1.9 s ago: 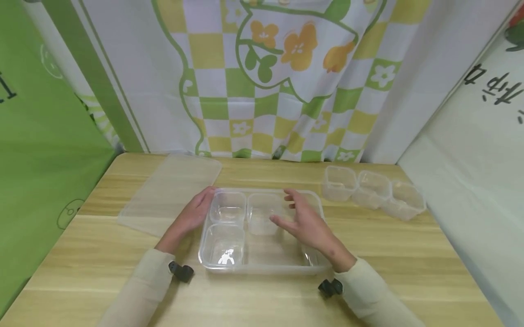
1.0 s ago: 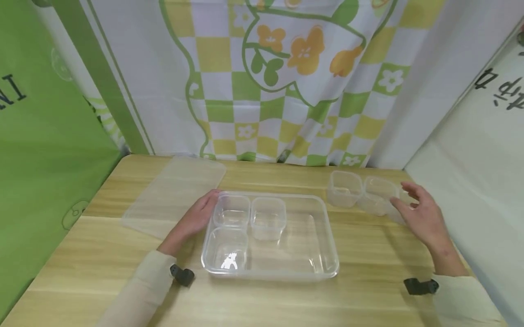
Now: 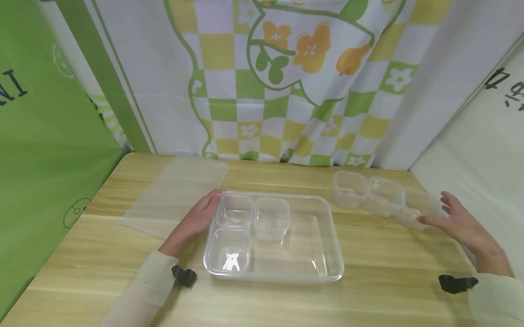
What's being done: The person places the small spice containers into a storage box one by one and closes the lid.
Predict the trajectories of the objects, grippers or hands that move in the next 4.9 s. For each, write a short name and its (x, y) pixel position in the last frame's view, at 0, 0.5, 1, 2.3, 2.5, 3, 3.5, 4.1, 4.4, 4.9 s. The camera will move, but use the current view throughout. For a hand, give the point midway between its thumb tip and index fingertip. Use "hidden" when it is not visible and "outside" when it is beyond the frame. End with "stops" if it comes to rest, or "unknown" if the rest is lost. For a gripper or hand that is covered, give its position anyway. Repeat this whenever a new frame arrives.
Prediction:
small clear plastic container: (418, 211) (418, 211) (418, 210) (418, 210) (418, 210) (419, 212) (425, 213) (433, 212) (431, 208) (414, 200)
right hand: (433, 202) (434, 203) (434, 206) (432, 207) (433, 208) (435, 209) (444, 210) (454, 207) (452, 202) (431, 198)

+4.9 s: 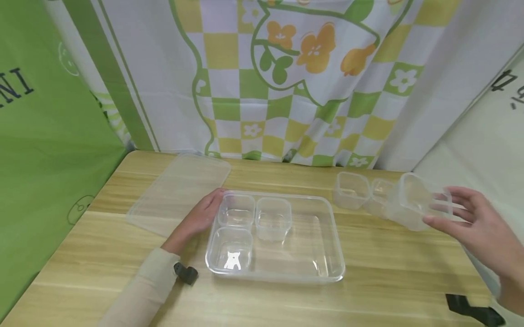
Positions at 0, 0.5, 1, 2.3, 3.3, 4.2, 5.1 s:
small clear plastic container: (418, 203) (378, 204) (342, 215) (291, 247) (282, 250) (277, 252) (274, 251)
right hand: (435, 200) (396, 203) (355, 214) (302, 246) (294, 247) (291, 249) (289, 252)

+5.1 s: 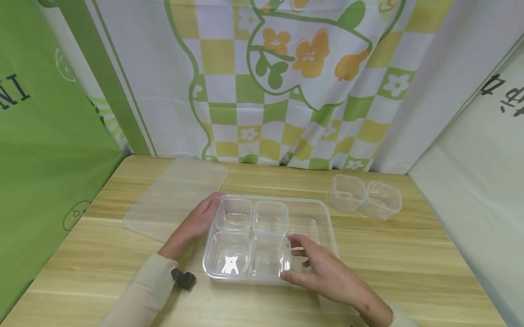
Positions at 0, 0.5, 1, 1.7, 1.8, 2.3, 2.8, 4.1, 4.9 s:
small clear plastic container: (381, 201) (381, 201) (381, 201) (381, 201) (381, 201) (381, 201) (381, 201) (385, 202) (391, 195)
right hand: (286, 254) (296, 241) (343, 208) (382, 183) (388, 182) (407, 184) (398, 193) (399, 196) (406, 189)

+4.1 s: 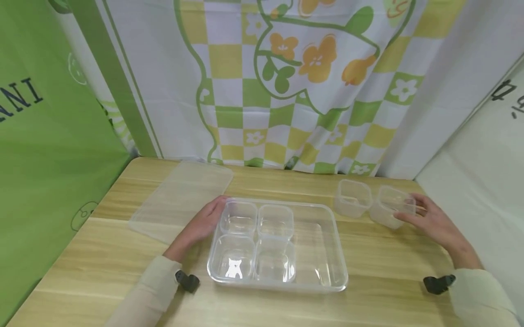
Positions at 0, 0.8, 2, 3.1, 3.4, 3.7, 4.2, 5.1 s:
small clear plastic container: (392, 207) (399, 201) (355, 207) (322, 219) (320, 220) (319, 222) (316, 221) (315, 225)
right hand: (406, 202) (414, 195) (366, 203) (332, 214) (330, 215) (329, 217) (325, 217) (322, 220)

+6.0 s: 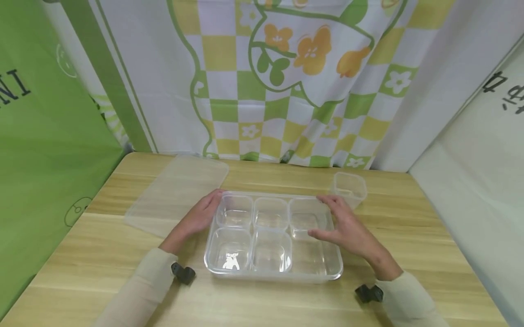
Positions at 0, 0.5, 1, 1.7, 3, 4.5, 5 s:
right hand: (315, 213) (316, 214) (320, 207) (359, 179) (360, 186) (371, 185) (364, 193)

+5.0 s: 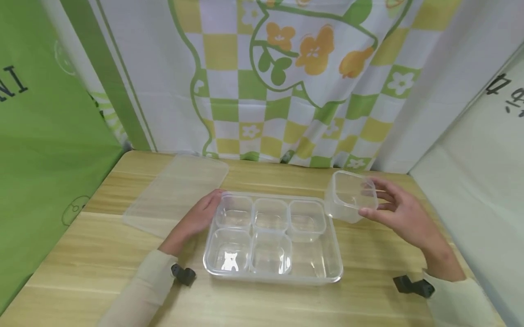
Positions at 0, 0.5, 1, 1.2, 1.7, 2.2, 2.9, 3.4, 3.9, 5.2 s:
small clear plastic container: (351, 196) (338, 221) (326, 238) (325, 239) (321, 246) (318, 250) (315, 254) stops
right hand: (365, 195) (350, 219) (338, 234) (337, 235) (332, 242) (328, 245) (325, 248) (325, 248) (325, 248) (326, 218)

